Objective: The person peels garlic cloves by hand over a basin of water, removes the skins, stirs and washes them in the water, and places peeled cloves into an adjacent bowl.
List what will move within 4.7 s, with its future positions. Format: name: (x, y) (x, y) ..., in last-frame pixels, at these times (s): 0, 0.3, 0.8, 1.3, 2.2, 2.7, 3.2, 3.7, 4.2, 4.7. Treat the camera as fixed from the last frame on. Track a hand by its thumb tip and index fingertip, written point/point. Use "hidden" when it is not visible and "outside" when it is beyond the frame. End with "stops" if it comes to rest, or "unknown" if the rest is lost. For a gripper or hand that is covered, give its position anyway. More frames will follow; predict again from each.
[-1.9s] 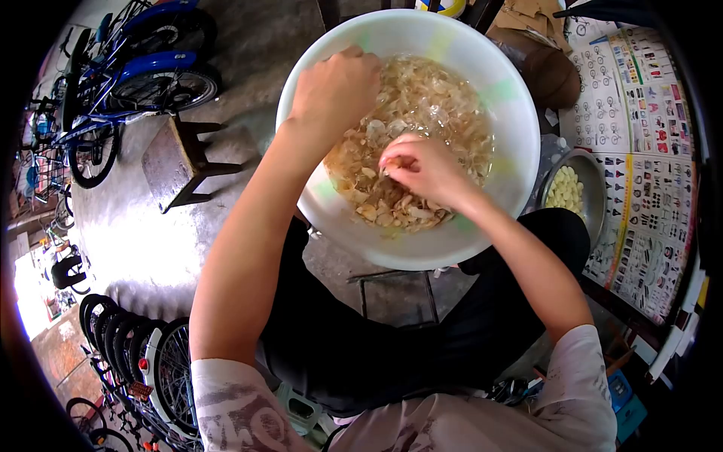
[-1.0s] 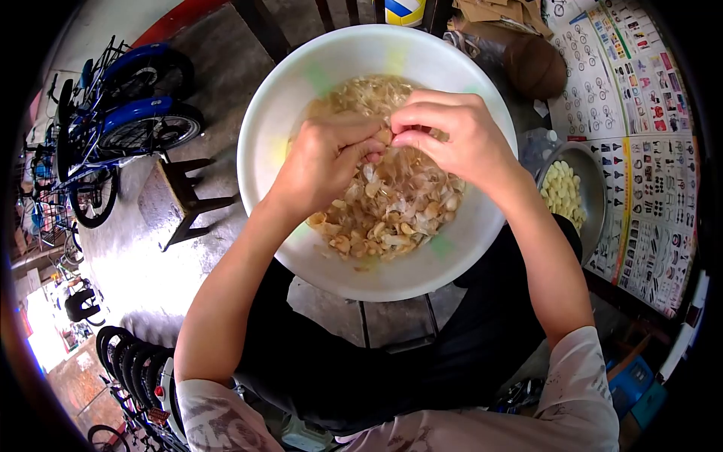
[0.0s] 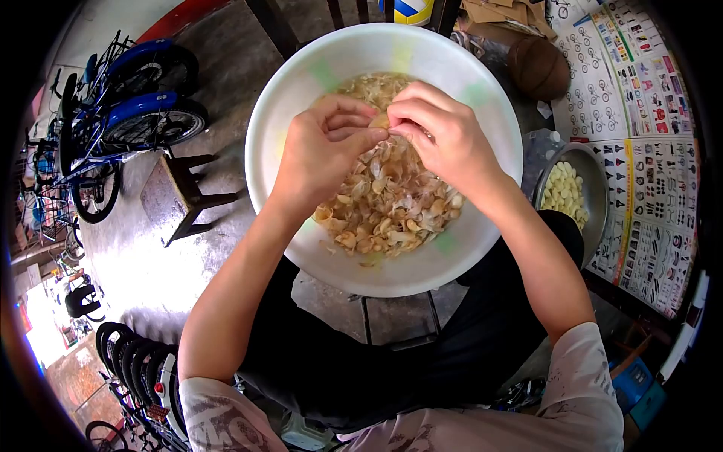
garlic clove: (381, 122) (375, 121) (354, 114) (373, 131) (362, 106) (365, 117) (374, 104) (355, 107) (370, 112) (378, 128)
left hand: (377, 129)/(373, 122) (382, 138)/(377, 117) (364, 126)/(352, 107) (383, 154)/(369, 126) (362, 117)/(363, 94) (366, 119)/(366, 101) (362, 105)/(358, 94) (357, 103)/(369, 100) (354, 103)/(369, 99) (367, 121)/(383, 114)
right hand: (397, 126)/(399, 118) (399, 129)/(397, 125) (397, 116)/(382, 90) (392, 133)/(392, 122) (391, 125)/(384, 109) (386, 123)/(394, 116) (393, 124)/(401, 119) (395, 128)/(404, 121) (394, 130)/(395, 91) (405, 122)/(397, 116)

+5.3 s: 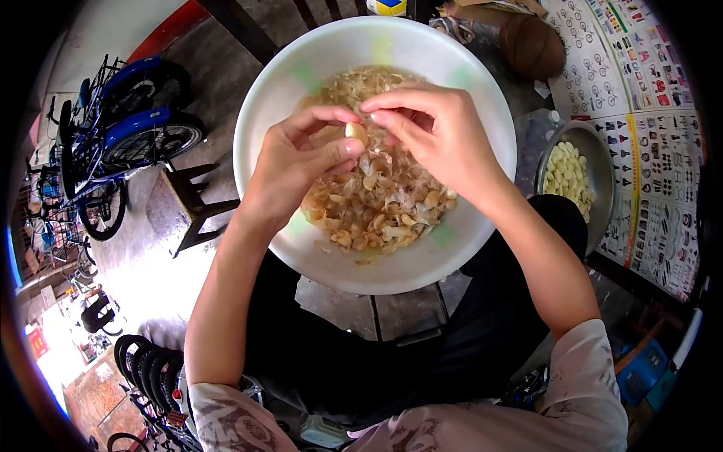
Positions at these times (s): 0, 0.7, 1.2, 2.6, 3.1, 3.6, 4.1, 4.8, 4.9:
garlic clove: (355, 132) (350, 120) (347, 122) (338, 148) hidden hidden hidden hidden hidden
garlic clove: hidden hidden hidden hidden hidden (339, 180) (355, 122) (347, 120) (340, 114)
left hand: (359, 143)/(359, 121) (352, 130)/(342, 108) (338, 118)/(348, 108) (342, 153)/(341, 139) (326, 115)/(331, 111) (310, 134)/(303, 128) (331, 122)/(342, 121) (346, 130)/(347, 118) (342, 128)/(343, 117)
right hand: (374, 126)/(367, 108) (363, 138)/(358, 124) (363, 137)/(364, 123) (406, 137)/(402, 138) (345, 193)/(353, 189) (354, 187)/(352, 190) (366, 120)/(360, 120) (364, 117)/(357, 113) (367, 116)/(361, 109)

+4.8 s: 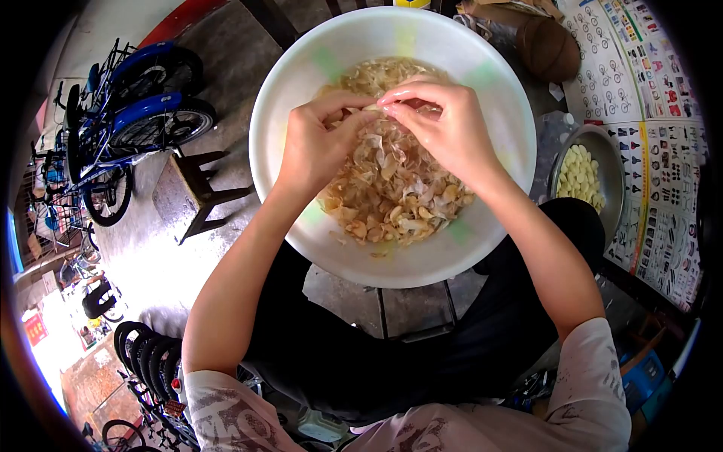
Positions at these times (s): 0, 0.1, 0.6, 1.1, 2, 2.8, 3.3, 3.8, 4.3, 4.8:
garlic clove: (373, 107) (366, 102) (373, 110) (387, 104) (384, 112) (378, 123) (364, 100) (376, 105) (375, 102) (353, 93)
left hand: (371, 117)/(372, 106) (367, 116)/(368, 104) (375, 119)/(367, 107) (383, 113)/(372, 109) (383, 118)/(378, 118) (392, 138)/(390, 138) (365, 111)/(374, 112) (379, 119)/(376, 109) (373, 114)/(374, 111) (346, 88)/(368, 91)
right hand: (391, 105)/(384, 101) (395, 104)/(388, 97) (393, 111)/(390, 95) (393, 109)/(385, 99) (396, 107)/(390, 99) (396, 120)/(391, 117) (396, 126)/(393, 116) (386, 106)/(379, 97) (397, 100)/(385, 67) (408, 123)/(401, 120)

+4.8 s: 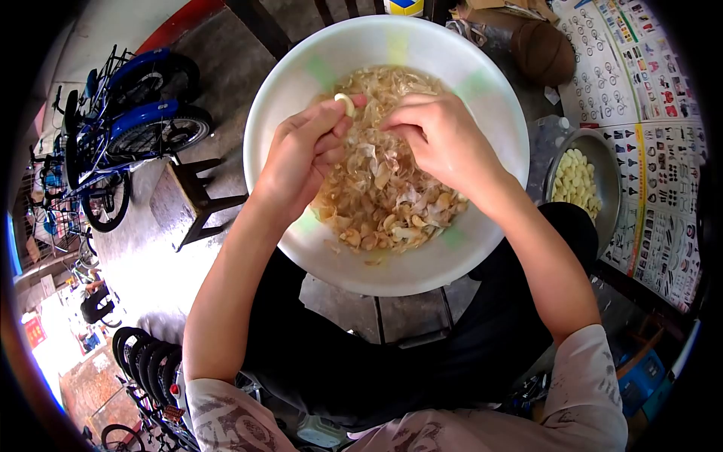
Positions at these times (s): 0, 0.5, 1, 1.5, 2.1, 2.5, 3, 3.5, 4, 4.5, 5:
garlic clove: (345, 104) (357, 120) hidden hidden hidden hidden hidden hidden hidden hidden hidden
garlic clove: hidden hidden hidden hidden hidden hidden (377, 121) (372, 108) (352, 98) (339, 102) hidden
left hand: (337, 99)/(360, 102) (355, 129)/(354, 129) (354, 157)/(351, 154) (365, 150)/(361, 144) (346, 169)/(341, 167) (336, 141)/(330, 145) (352, 133)/(352, 123) (373, 117)/(368, 107) (353, 106)/(359, 104) (345, 108)/(351, 110) (324, 89)/(333, 115)
right hand: (400, 133)/(392, 130) (388, 129)/(381, 116) (412, 162)/(404, 157) (370, 150)/(365, 134) (391, 142)/(386, 137) (395, 140)/(393, 135) (384, 136)/(365, 122) (383, 104)/(378, 101) (383, 117)/(380, 116) (411, 140)/(405, 134) (408, 149)/(408, 145)

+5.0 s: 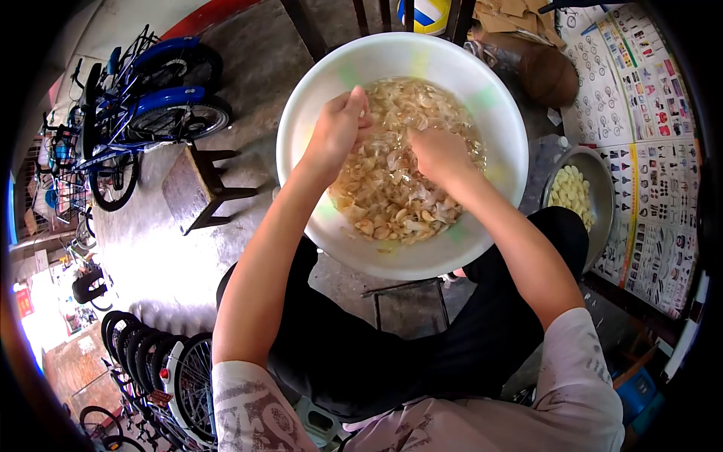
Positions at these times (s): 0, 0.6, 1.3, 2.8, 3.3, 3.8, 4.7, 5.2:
garlic clove: hidden hidden hidden (406, 110) (399, 109) (402, 94) (404, 98) (401, 89)
left hand: (361, 90)/(366, 112) (360, 87)/(375, 91) (382, 109)/(390, 115) (401, 125)/(399, 109) (385, 92)/(401, 96) (396, 92)/(403, 97) (412, 111)/(403, 94) (392, 92)/(410, 99)
right hand: (423, 151)/(422, 149) (376, 231)/(374, 223) (390, 213)/(389, 204) (423, 116)/(416, 105) (416, 110)/(418, 104) (415, 104)/(423, 94) (421, 102)/(420, 92) (420, 105)/(424, 99)

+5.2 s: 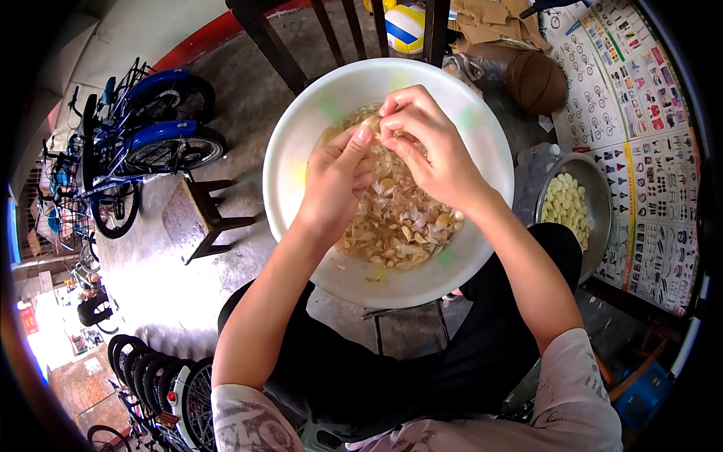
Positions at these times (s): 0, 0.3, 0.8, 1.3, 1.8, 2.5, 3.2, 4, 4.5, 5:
garlic clove: (372, 124) (353, 122) (373, 129) (376, 131) (371, 142) (355, 129) (345, 141) hidden hidden hidden
left hand: (363, 129)/(383, 133) (336, 117)/(363, 123) (361, 124)/(373, 119) (380, 132)/(387, 132) (369, 143)/(378, 135) (348, 130)/(370, 121) (343, 125)/(355, 139) (352, 175)/(346, 179) (344, 170)/(344, 163) (338, 145)/(334, 151)
right hand: (391, 139)/(394, 134) (410, 143)/(403, 139) (383, 147)/(382, 146) (391, 158)/(396, 155) (399, 157)/(405, 161) (405, 135)/(408, 153) (393, 153)/(390, 148) (395, 187)/(403, 182) (403, 196)/(402, 197) (391, 242)/(386, 243)

